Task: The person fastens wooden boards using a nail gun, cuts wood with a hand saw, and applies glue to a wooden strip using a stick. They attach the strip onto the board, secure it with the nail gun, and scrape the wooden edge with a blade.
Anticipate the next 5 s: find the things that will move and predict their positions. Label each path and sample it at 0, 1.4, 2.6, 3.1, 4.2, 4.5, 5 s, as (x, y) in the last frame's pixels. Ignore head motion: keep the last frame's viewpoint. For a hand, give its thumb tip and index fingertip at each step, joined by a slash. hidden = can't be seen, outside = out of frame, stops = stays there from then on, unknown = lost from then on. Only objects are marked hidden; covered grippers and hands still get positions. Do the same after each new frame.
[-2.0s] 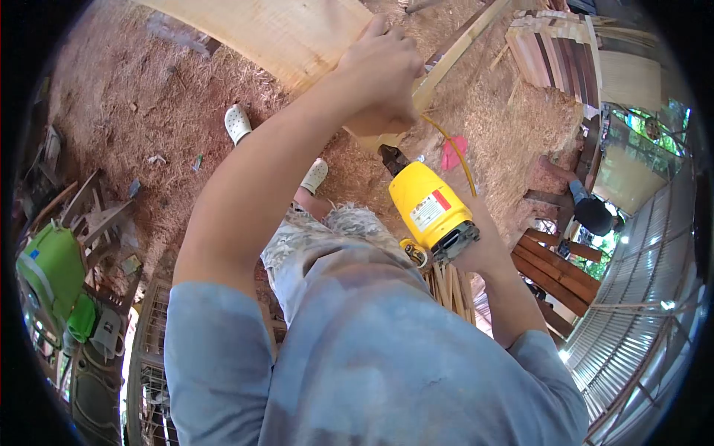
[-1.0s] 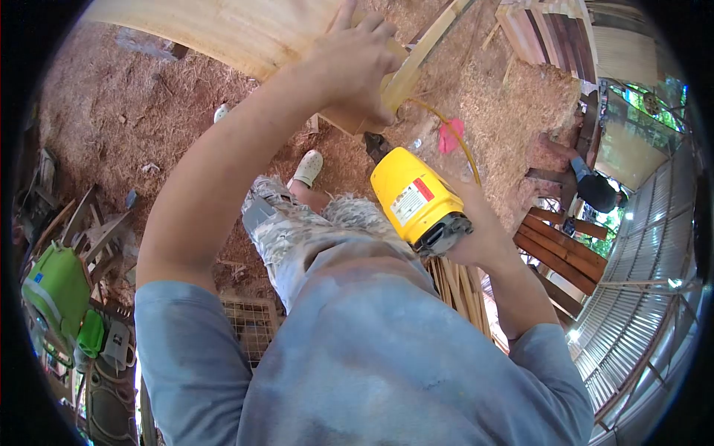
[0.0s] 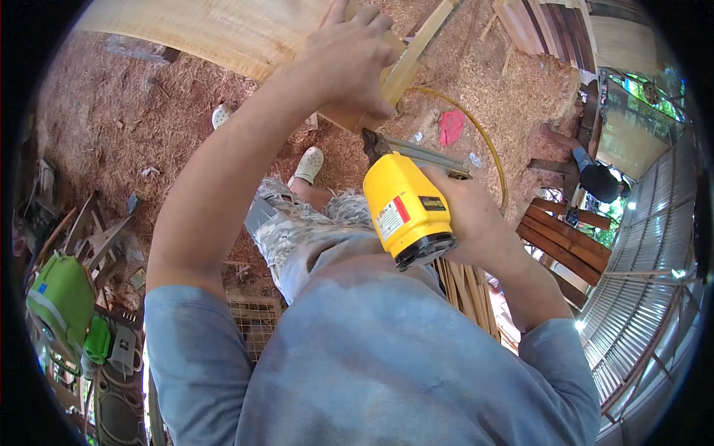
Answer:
yellow pneumatic nail gun: (406, 205) (407, 203) (496, 121) (479, 98) (471, 72) (469, 59) (469, 54)
left hand: (388, 105)/(380, 64) (390, 99)/(381, 59) (421, 66)/(380, 46) (446, 34)/(424, 25) (433, 35)/(407, 34) (437, 35)/(407, 33) (439, 34)/(407, 34)
right hand: (406, 234)/(407, 172) (412, 230)/(415, 177) (496, 156)/(483, 129) (482, 140)/(464, 104) (483, 115)/(460, 79) (485, 107)/(463, 82) (489, 101)/(469, 83)

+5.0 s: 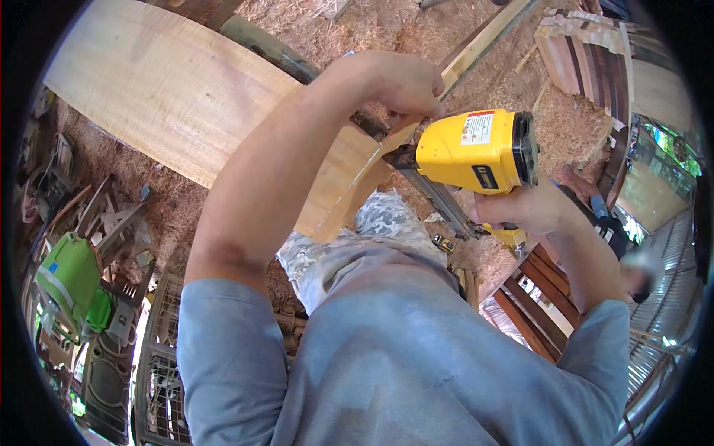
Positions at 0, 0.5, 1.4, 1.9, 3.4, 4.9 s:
yellow pneumatic nail gun: (471, 153) (469, 151) (456, 176) (451, 172) (435, 194) (396, 298)
left hand: (448, 116)/(415, 107) (444, 114)/(414, 109) (442, 115)/(419, 107) (443, 115)/(419, 107) (438, 113)/(417, 107) (478, 122)/(446, 112)
right hand: (475, 215)/(463, 184) (472, 212)/(464, 182) (462, 238)/(442, 185) (458, 235)/(438, 183) (445, 251)/(424, 204) (402, 307)/(415, 272)

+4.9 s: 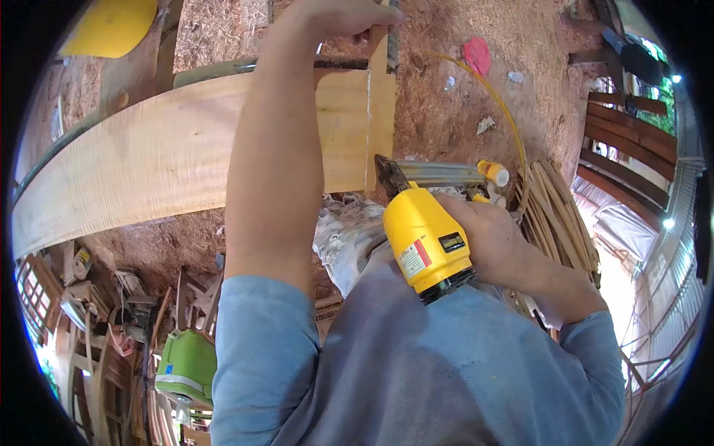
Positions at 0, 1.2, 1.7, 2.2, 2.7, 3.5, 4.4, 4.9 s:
yellow pneumatic nail gun: (426, 236) (412, 241) (411, 241) (405, 244) (459, 213) (504, 122) hidden hidden
left hand: (391, 15)/(358, 30) (399, 22)/(367, 33) (398, 19)/(368, 31) (388, 24)/(353, 35) (372, 27)/(325, 22) (330, 153)/(266, 149) (331, 152)/(288, 194) (332, 170)/(329, 201)
right hand: (440, 242)/(431, 199) (433, 253)/(424, 201) (431, 256)/(426, 206) (428, 254)/(425, 207) (473, 218)/(469, 183) (527, 135)/(521, 99) unknown

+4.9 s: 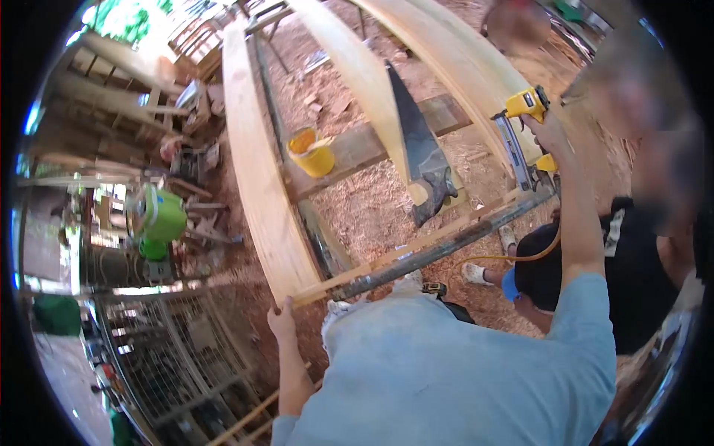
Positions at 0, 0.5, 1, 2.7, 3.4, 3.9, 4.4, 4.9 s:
yellow pneumatic nail gun: (523, 111) (515, 89) (496, 97) (496, 97) (496, 97) (496, 97) hidden hidden
dark flat scraper blade: hidden hidden hidden hidden hidden hidden (213, 201) (241, 263)
left hand: (290, 295)/(279, 300) (300, 353)/(296, 362) (315, 364)/(313, 368) (233, 296)/(236, 301) (150, 205)/(149, 208) (152, 198)/(148, 201) (205, 208)/(207, 207) (233, 255)/(235, 256)
right hand: (525, 113)/(531, 114) (513, 86)/(525, 91) (507, 101)/(510, 97) (343, 290)/(353, 282) (291, 345)/(297, 350) (286, 358)/(289, 362) (223, 269)/(233, 269) (236, 271)/(239, 262)

